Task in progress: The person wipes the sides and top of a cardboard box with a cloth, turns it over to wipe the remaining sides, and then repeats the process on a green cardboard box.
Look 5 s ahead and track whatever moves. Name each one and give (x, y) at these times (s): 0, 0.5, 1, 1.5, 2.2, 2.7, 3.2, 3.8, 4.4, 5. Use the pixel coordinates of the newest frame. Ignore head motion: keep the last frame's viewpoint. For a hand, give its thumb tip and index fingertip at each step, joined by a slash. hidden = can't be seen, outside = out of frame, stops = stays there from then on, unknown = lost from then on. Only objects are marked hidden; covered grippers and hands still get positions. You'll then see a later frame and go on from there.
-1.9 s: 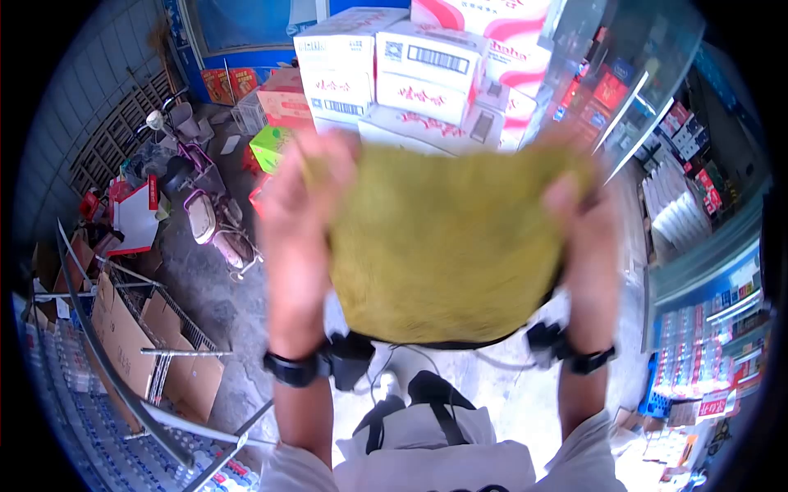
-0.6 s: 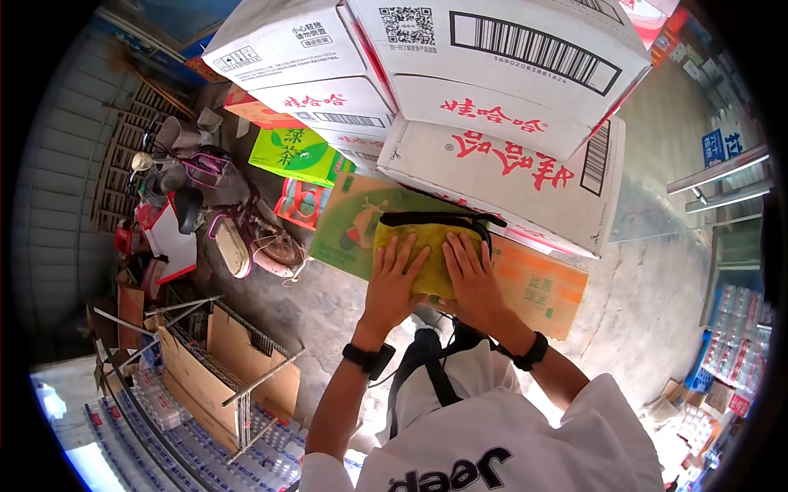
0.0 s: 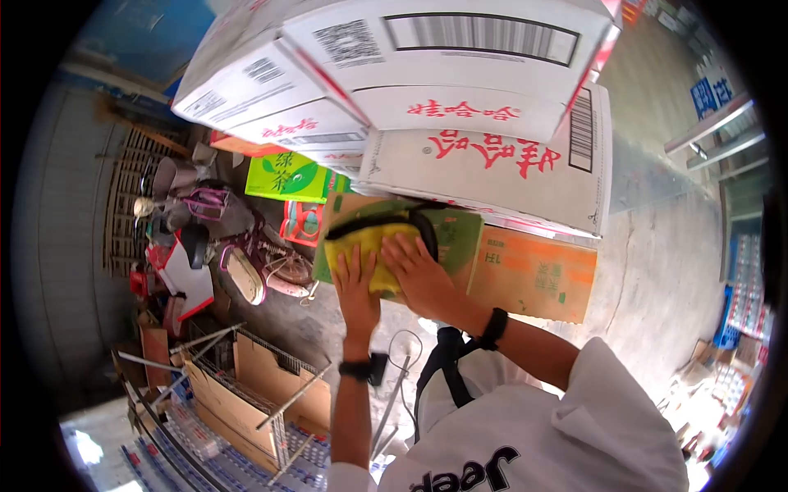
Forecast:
yellow cloth with black trim: (379, 250) (413, 235) (443, 244) (410, 274) (347, 251) (370, 228) (438, 290) (408, 278) (510, 357) (559, 413)
left hand: (378, 287)/(374, 252) (399, 266)/(407, 231) (434, 277)/(441, 241) (420, 314)/(411, 283) (346, 286)/(333, 260) (364, 254)/(364, 220) (444, 323)/(439, 290) (415, 316)/(406, 284) (508, 375)/(511, 352) (548, 427)/(550, 416)
right hand: (395, 293)/(385, 251) (410, 271)/(416, 231) (447, 276)/(448, 240) (428, 310)/(416, 277) (355, 289)/(342, 254) (364, 255)/(370, 219) (460, 321)/(445, 284) (436, 304)/(414, 279) (523, 364)/(517, 351) (574, 411)/(572, 403)

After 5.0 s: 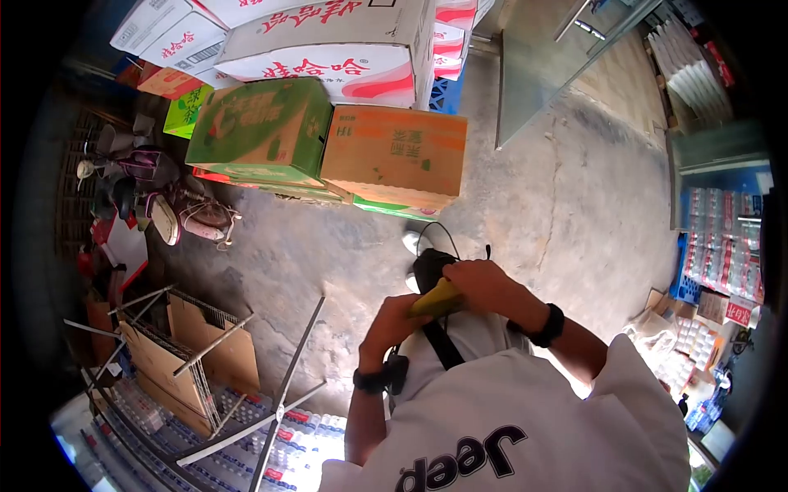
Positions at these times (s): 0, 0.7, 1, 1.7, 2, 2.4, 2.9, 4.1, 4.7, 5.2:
yellow cloth with black trim: (437, 295) (420, 151) (422, 151) (432, 154) (367, 150) (416, 146) (375, 155) (349, 237) (425, 228) (424, 223)
left hand: (427, 317)/(427, 302) (410, 178)/(404, 150) (413, 177)/(400, 144) (419, 183)/(421, 152) (367, 173)/(355, 151) (406, 179)/(402, 146) (387, 167)/(370, 151) (337, 264)/(327, 267) (426, 234)/(410, 219) (418, 226)/(399, 206)
right hand: (460, 293)/(452, 279) (436, 181)/(424, 156) (431, 177)/(418, 139) (450, 177)/(436, 145) (378, 169)/(362, 144) (426, 169)/(412, 135) (392, 176)/(383, 143) (455, 177)/(445, 147) (448, 171)/(444, 154) (452, 181)/(449, 169)

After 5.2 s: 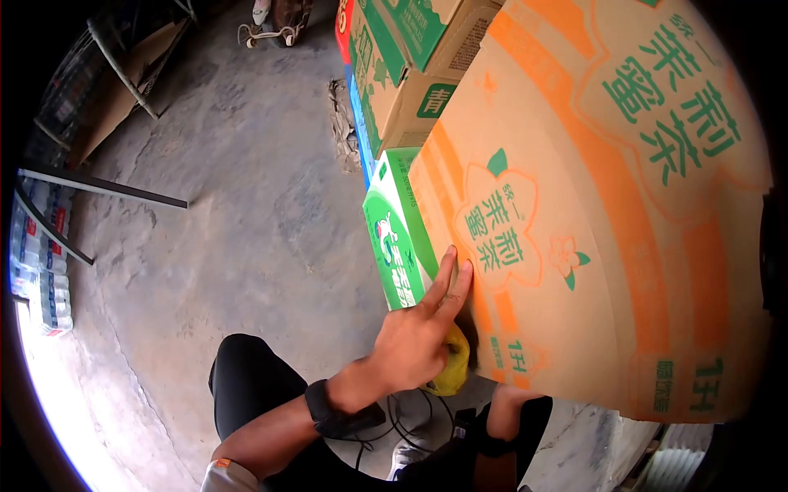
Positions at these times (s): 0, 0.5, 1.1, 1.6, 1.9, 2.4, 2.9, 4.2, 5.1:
yellow cloth with black trim: (448, 360) (452, 344) (421, 357) (428, 351) (419, 346) (423, 358) (379, 400) hidden hidden
left hand: (424, 343)/(466, 262) (430, 321)/(464, 243) (407, 326)/(453, 267) (407, 326)/(470, 268) (407, 319)/(466, 264) (386, 351)/(427, 328) (391, 406)/(435, 375) (666, 394)/(750, 313) unknown
right hand: (547, 354)/(554, 331) (537, 336)/(542, 313) (602, 376)/(626, 339) (521, 322)/(544, 308) (518, 316)/(537, 300) (512, 370)/(516, 371) (398, 403)/(400, 387) unknown

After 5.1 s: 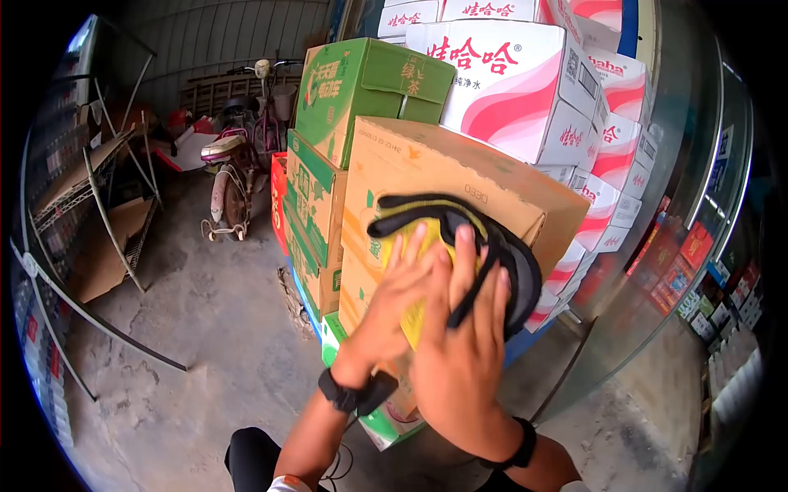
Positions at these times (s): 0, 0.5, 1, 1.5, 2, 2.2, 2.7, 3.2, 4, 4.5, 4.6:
yellow cloth with black trim: (449, 264) (437, 271) (390, 352) (390, 335) (383, 330) (355, 325) (374, 318) (372, 331) (352, 327) (386, 336) (368, 328)
left hand: (447, 315)/(452, 259) (434, 318)/(439, 255) (405, 380)/(397, 352) (410, 368)/(400, 328) (400, 363)/(394, 320) (373, 346)/(366, 319) (384, 348)/(387, 312) (412, 354)/(394, 317) (394, 334)/(373, 317) (421, 378)/(403, 330) (407, 351)/(388, 311)
right hand: (432, 314)/(450, 263) (417, 307)/(425, 259) (382, 379)/(385, 363) (374, 363)/(379, 331) (374, 363)/(369, 324) (347, 342)/(350, 328) (366, 354)/(357, 314) (359, 354)/(356, 327) (348, 343)/(339, 319) (364, 366)/(373, 332) (354, 355)/(360, 323)

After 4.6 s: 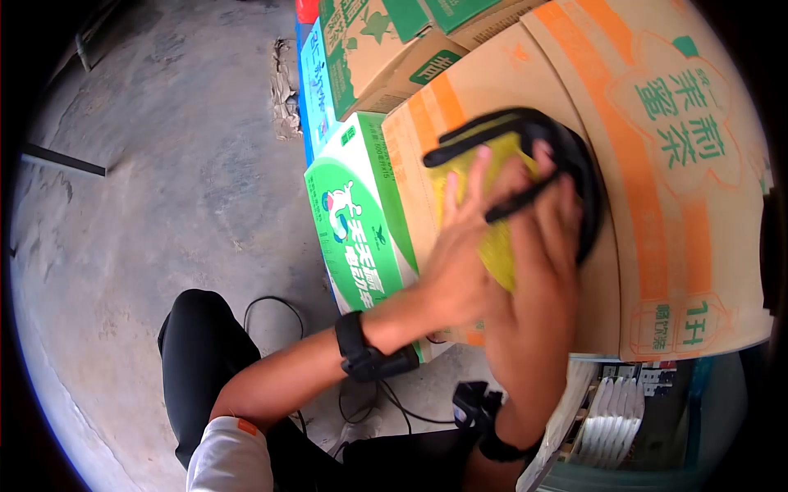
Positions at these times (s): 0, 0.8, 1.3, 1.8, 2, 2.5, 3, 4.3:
yellow cloth with black trim: (511, 197) (502, 221) (560, 325) (548, 302) (550, 307) (536, 316) (465, 343) (599, 330)
left hand: (529, 263)/(556, 187) (539, 301)/(542, 218) (516, 378)/(564, 334) (558, 357)/(567, 306) (537, 370)/(557, 327) (493, 363)/(533, 339) (490, 345)/(537, 324) (543, 345)/(591, 321)
right hand: (491, 259)/(519, 186) (505, 293)/(505, 222) (564, 405)/(573, 359) (537, 371)/(541, 345) (545, 380)/(559, 350) (509, 390)/(503, 364) (365, 388)/(366, 357) (579, 348)/(608, 324)

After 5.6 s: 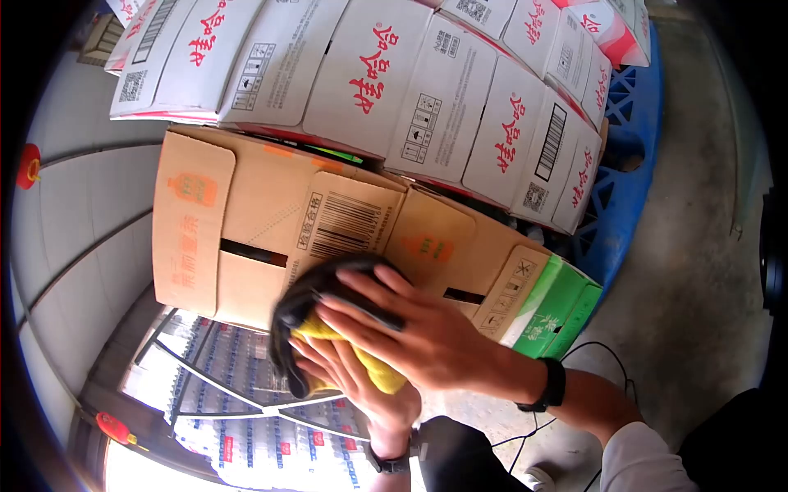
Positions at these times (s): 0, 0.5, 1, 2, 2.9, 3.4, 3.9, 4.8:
yellow cloth with black trim: (342, 326) (334, 310) (388, 305) (420, 295) (401, 334) (406, 335) (411, 344) (414, 342)
left hand: (396, 343)/(330, 322) (370, 341)/(323, 305) (406, 346)/(384, 299) (440, 335)/(417, 287) (426, 369)/(395, 331) (436, 377)/(398, 335) (436, 399)/(400, 342) (439, 386)/(407, 340)
right hand: (366, 351)/(333, 308) (361, 336)/(328, 298) (420, 332)/(399, 284) (442, 318)/(438, 266) (418, 357)/(405, 314) (424, 361)/(413, 320) (421, 371)/(423, 322) (430, 367)/(430, 326)

